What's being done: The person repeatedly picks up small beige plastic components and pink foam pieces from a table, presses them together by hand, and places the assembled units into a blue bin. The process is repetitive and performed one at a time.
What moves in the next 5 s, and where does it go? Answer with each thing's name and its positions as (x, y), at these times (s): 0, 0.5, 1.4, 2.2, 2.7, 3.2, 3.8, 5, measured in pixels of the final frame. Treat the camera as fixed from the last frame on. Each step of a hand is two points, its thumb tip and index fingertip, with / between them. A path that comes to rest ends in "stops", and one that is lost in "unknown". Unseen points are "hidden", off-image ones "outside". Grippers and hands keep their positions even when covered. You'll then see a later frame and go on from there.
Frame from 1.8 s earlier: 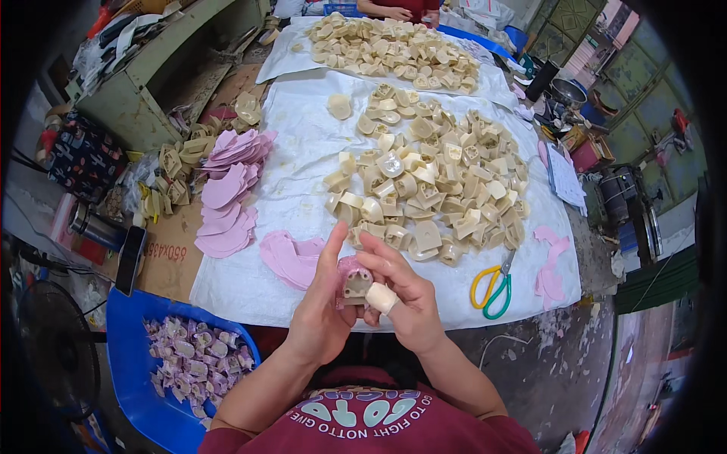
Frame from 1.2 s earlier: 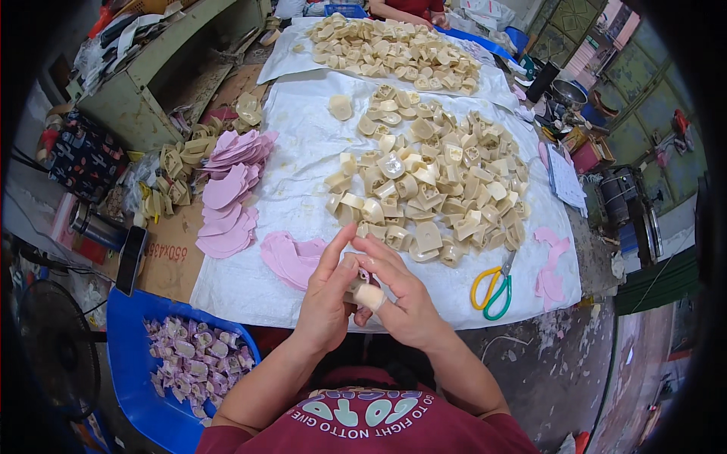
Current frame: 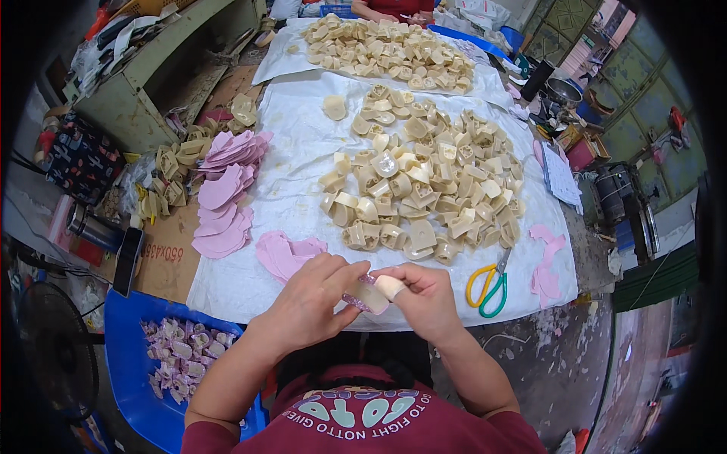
beige plastic heel wrapped in pink glitter: (367, 295) (374, 287) (376, 272) (369, 274) (360, 274) (366, 285) (225, 316) hidden
curved pink foam piece: hidden hidden hidden hidden hidden hidden (293, 266) (311, 288)
left hand: (353, 306)/(368, 264) (375, 300)/(364, 275) (381, 283)/(366, 262) (362, 273)/(365, 245) (362, 289)/(353, 271) (367, 302)/(360, 287) (237, 329)/(223, 311) (307, 279)/(318, 270)
right hand: (382, 284)/(371, 277) (393, 274)/(379, 264) (393, 270)/(375, 250) (381, 269)/(365, 284) (400, 257)/(386, 267) (383, 286)/(378, 288) (323, 290)/(319, 277) (350, 283)/(338, 273)

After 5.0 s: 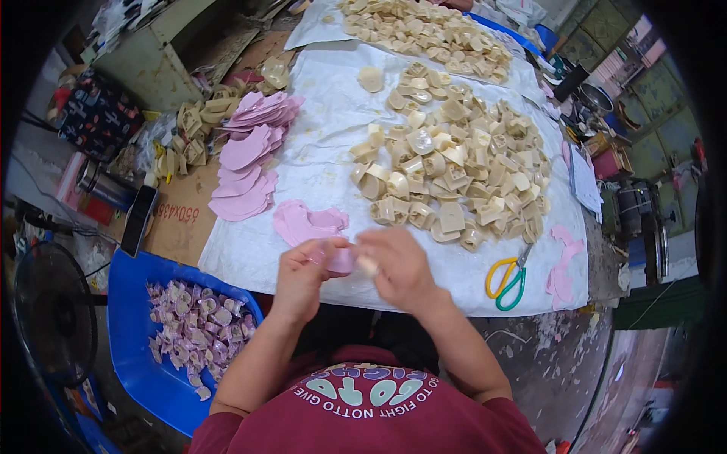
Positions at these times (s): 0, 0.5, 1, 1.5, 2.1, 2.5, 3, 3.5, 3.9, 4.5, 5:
curved pink foam piece: (335, 260) (344, 224) (379, 178) (368, 172) (374, 195) (377, 239) (369, 242) (372, 243) (381, 236) (384, 241) (381, 260)
beige plastic heel block: (389, 211) (407, 230) (399, 225) (379, 217) (372, 256) (429, 217) (394, 273) (399, 271) (399, 258) stops
left hand: (332, 250)/(343, 242) (325, 213)/(343, 206) (366, 174)/(375, 164) (357, 166)/(375, 161) (358, 193)/(372, 219) (377, 230)/(396, 220) (358, 237)/(392, 217) (357, 234)/(396, 216) (376, 246)/(386, 235) (377, 242)/(387, 240) (384, 235)/(392, 221)
right hand: (376, 259)/(366, 247) (402, 250)/(410, 226) (409, 230)/(425, 200) (408, 225)/(416, 193) (390, 272)/(374, 254) (440, 230)/(433, 202) (403, 280)/(412, 261) (405, 278)/(418, 258) (412, 273)/(420, 253) (413, 264)/(415, 248) (399, 261)/(402, 249)

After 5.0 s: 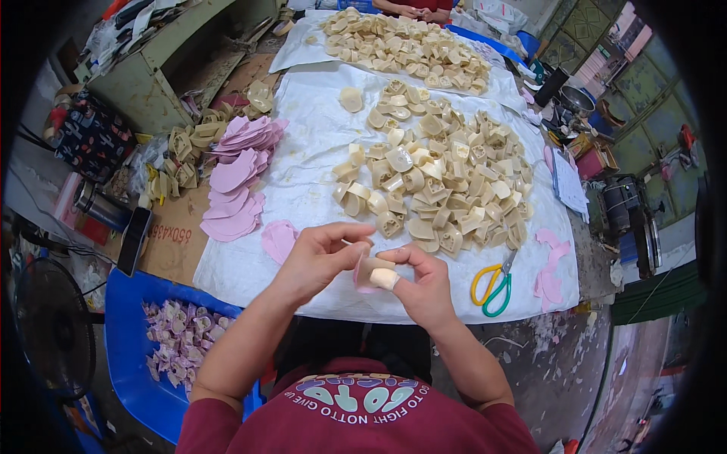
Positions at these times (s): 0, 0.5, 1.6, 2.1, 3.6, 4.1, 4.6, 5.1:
curved pink foam piece: (361, 274) (364, 283) (390, 280) (378, 266) (381, 241) (360, 255) (367, 266) (366, 260)
beige plastic heel block: (376, 270) (374, 269) (380, 284) (379, 273) (384, 247) (360, 265) (367, 274) (369, 270)
left hand: (363, 250)/(370, 236) (363, 257)/(368, 257) (364, 298)/(374, 290) (370, 281)/(378, 274) (367, 257)/(375, 242) (348, 243)/(350, 214) (359, 244)/(356, 219) (365, 257)/(362, 219)
right hand: (378, 274)/(381, 262) (376, 275)/(378, 264) (406, 292)/(393, 274) (388, 287)/(393, 269) (401, 261)/(396, 247) (374, 266)/(362, 239) (366, 270)/(357, 239) (366, 288)/(364, 249)

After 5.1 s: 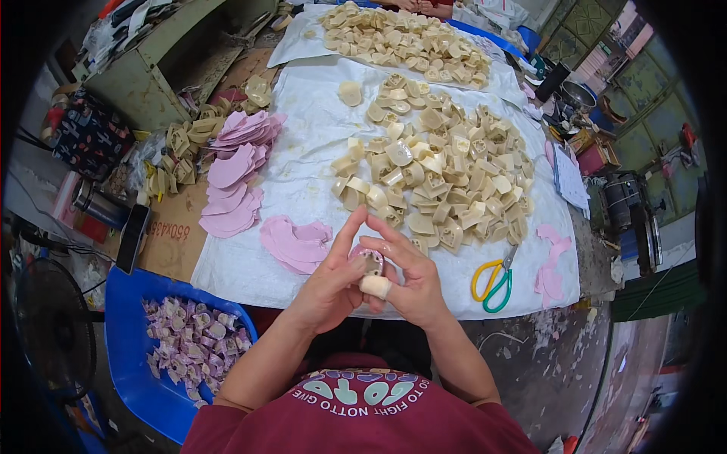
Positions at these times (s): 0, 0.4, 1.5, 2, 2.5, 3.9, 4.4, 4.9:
curved pink foam piece: (366, 254) (367, 264) (381, 265) (375, 244) (370, 234) hidden hidden hidden
beige plastic heel block: (369, 264) (376, 272) (380, 277) (381, 256) (374, 245) hidden hidden hidden
curved pink foam piece: hidden hidden (291, 244) (291, 244) (291, 244) (291, 244) (287, 244) (369, 216)
left hand: (365, 251)/(361, 212) (365, 273)/(355, 217) (372, 293)/(366, 264) (385, 269)/(365, 249) (389, 255)/(360, 239) (199, 271)/(217, 280) (287, 286)/(277, 265) (301, 282)/(287, 258)
right hand: (366, 283)/(364, 242) (380, 288)/(370, 248) (398, 260)/(383, 256) (404, 236)/(386, 232) (390, 243)/(378, 218) (311, 293)/(310, 282) (308, 254)/(307, 248) (384, 243)/(384, 237)

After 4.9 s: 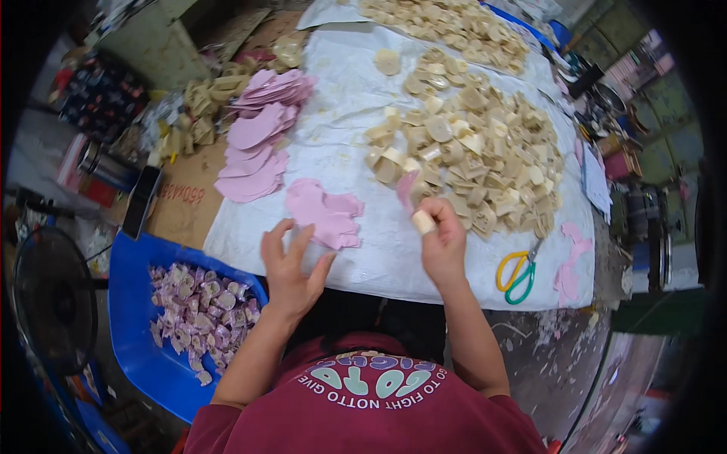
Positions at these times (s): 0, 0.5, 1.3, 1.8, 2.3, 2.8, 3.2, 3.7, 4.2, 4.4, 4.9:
curved pink foam piece: (407, 191) (352, 230) (382, 206) (374, 221) (382, 220) (398, 230) (396, 249) (394, 269) (394, 250) (389, 235) (395, 274)
beige plastic heel block: (448, 231) (448, 231) (378, 260) (406, 256) (410, 256) (409, 249) (404, 249) (398, 263) (405, 248) (403, 249) (406, 273)
left hand: (324, 256)/(312, 230) (336, 217)/(348, 211) (355, 196)/(372, 188) (377, 223)/(400, 209) (380, 222)/(405, 210) (383, 236)/(394, 232) (395, 250)/(395, 244) (395, 254)/(409, 220) (382, 242)/(391, 232) (377, 233)/(388, 233) (386, 251)/(404, 245)
right hand: (416, 222)/(418, 215) (458, 249)/(449, 229) (378, 273)/(384, 241) (415, 264)/(422, 243) (417, 267)/(429, 246) (420, 266)/(424, 242) (413, 262)/(416, 247) (406, 273)/(409, 256) (403, 260)/(413, 238) (406, 261)/(419, 247) (409, 273)/(402, 260)

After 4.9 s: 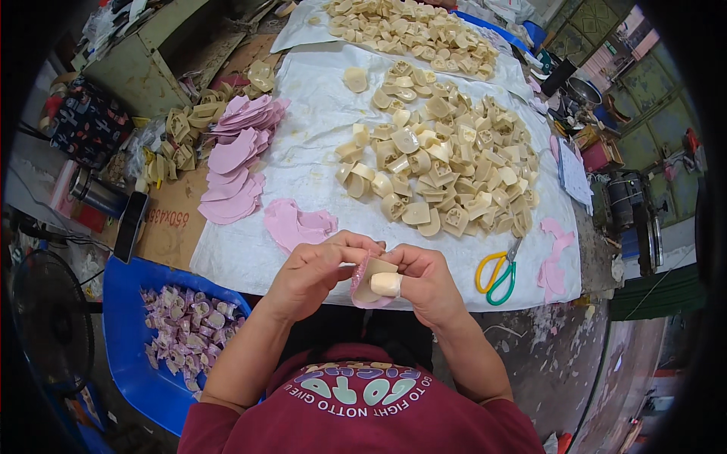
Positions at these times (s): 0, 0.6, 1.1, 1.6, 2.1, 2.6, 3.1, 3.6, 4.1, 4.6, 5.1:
curved pink foam piece: (360, 283) (367, 295) (397, 267) (384, 263) (383, 253) (381, 244) (379, 234) (364, 244) (347, 245) (362, 250) (361, 267)
beige plastic heel block: (374, 281) (378, 275) (372, 285) (379, 275) (377, 265) (371, 262) (387, 237) (366, 260) (361, 261) (364, 261) (372, 270)
left hand: (353, 262)/(370, 255) (368, 270)/(368, 263) (364, 301)/(363, 294) (363, 284)/(370, 277) (378, 267)/(375, 257) (374, 260)/(367, 254) (372, 248)/(373, 221) (352, 240)/(354, 200) (356, 239)/(348, 198) (356, 259)/(350, 206) (365, 283)/(351, 204)
right hand: (378, 282)/(372, 270) (377, 280)/(377, 271) (411, 279)/(402, 244) (400, 285)/(389, 264) (379, 269)/(383, 255) (389, 262)/(386, 253) (402, 253)/(400, 239) (383, 261)/(368, 231) (361, 270)/(347, 232) (361, 282)/(357, 235) (368, 294)/(354, 246)

